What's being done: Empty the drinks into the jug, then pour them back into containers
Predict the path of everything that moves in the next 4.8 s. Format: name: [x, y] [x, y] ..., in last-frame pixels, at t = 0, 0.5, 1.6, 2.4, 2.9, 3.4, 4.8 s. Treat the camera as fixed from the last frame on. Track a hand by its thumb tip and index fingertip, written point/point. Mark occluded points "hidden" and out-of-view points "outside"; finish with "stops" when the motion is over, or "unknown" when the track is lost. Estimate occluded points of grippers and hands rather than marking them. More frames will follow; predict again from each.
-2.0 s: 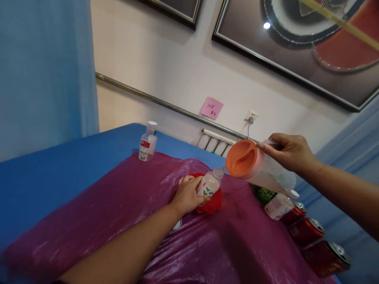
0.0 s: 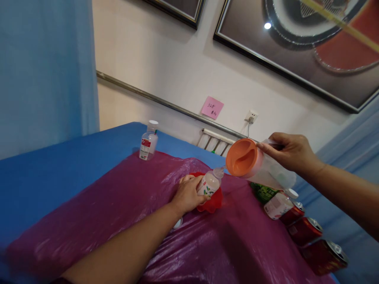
clear jug with orange lid: [261, 165] [262, 164] [260, 165] [258, 166] [248, 171] [250, 181] [270, 173]
left hand: [209, 200]/[207, 182] [208, 200]/[206, 182] [209, 200]/[206, 182] [208, 200]/[206, 182] [208, 198]/[207, 181] [208, 196]/[208, 177] [208, 191]/[205, 173]
right hand: [258, 145]/[276, 153] [259, 145]/[277, 153] [257, 146]/[276, 154] [255, 148]/[272, 155] [260, 151]/[269, 162] [272, 177]/[268, 188] [176, 230]/[178, 227]

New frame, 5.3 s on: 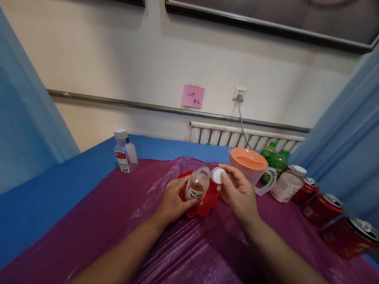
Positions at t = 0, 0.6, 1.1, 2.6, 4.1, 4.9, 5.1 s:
small bottle with leaf-print label: [197, 185] [201, 190] [203, 193] [203, 193] [205, 197] stops
white bottle cap: [218, 176] [216, 185] [220, 190] [220, 190] [223, 196] [220, 192] [219, 193]
left hand: [200, 199]/[196, 177] [202, 205]/[199, 183] [203, 206]/[200, 184] [202, 207]/[201, 184] [202, 210]/[204, 188] stops
right hand: [220, 175]/[217, 169] [217, 193]/[217, 176] [220, 198]/[219, 179] [221, 199]/[219, 180] [213, 201]/[225, 190] [220, 207]/[228, 179] [217, 204]/[229, 180]

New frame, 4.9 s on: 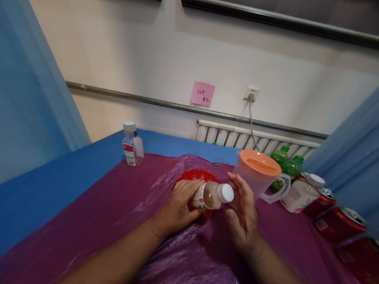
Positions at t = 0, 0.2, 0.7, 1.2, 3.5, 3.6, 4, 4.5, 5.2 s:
small bottle with leaf-print label: [208, 196] [208, 196] [208, 195] [207, 195] [320, 217] stops
white bottle cap: [226, 193] [226, 194] [225, 192] [223, 193] [343, 200] stops
clear bottle with red and green label: [131, 147] [131, 147] [131, 147] [131, 147] [131, 147] [131, 147] [131, 147] [127, 153] [202, 187]
white bottle cap: [129, 125] [129, 125] [129, 125] [129, 125] [129, 125] [129, 125] [129, 125] [143, 136] [231, 193]
left hand: [207, 210]/[208, 186] [206, 210]/[206, 185] [207, 210]/[206, 185] [210, 213]/[208, 185] [189, 193]/[193, 182] [189, 193]/[193, 183] unknown
right hand: [226, 209]/[236, 180] [222, 206]/[237, 182] [226, 206]/[237, 180] [223, 206]/[233, 186] [253, 243]/[258, 222] [207, 236]/[204, 212] [120, 141]/[127, 128] [132, 142]/[136, 130] [218, 195]/[230, 185]

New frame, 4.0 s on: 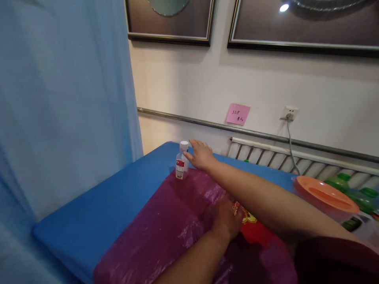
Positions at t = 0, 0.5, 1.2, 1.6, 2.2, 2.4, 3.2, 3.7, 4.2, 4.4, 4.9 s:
clear bottle with red and green label: [181, 163] [186, 163] [256, 203] [246, 197] [242, 196] [241, 194] [243, 194] [242, 187] [243, 195] stops
white bottle cap: [184, 144] [201, 149] [297, 215] [284, 207] [282, 207] [281, 203] [280, 207] [296, 207] [285, 254] [288, 261] [287, 263]
right hand: [184, 153]/[187, 142] [195, 155]/[196, 145] [287, 216]/[296, 206] [291, 210]/[285, 199] [289, 215]/[286, 201] [286, 217]/[288, 197] [287, 213]/[286, 198] [303, 210]/[308, 203] [292, 258]/[299, 259] [297, 272]/[304, 271] [366, 216]/[362, 213]

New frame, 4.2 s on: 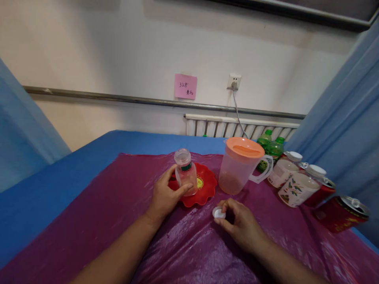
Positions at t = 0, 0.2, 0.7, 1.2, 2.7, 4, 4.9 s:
clear jug with orange lid: [239, 166] [239, 166] [238, 166] hidden [218, 135] [220, 132] [220, 132]
left hand: [190, 184]/[179, 166] [190, 183]/[181, 165] [189, 183]/[180, 167] [189, 185]/[181, 168] [191, 189]/[184, 172] stops
right hand: [218, 216]/[223, 215] [223, 225]/[227, 222] [266, 165]/[267, 164] unknown

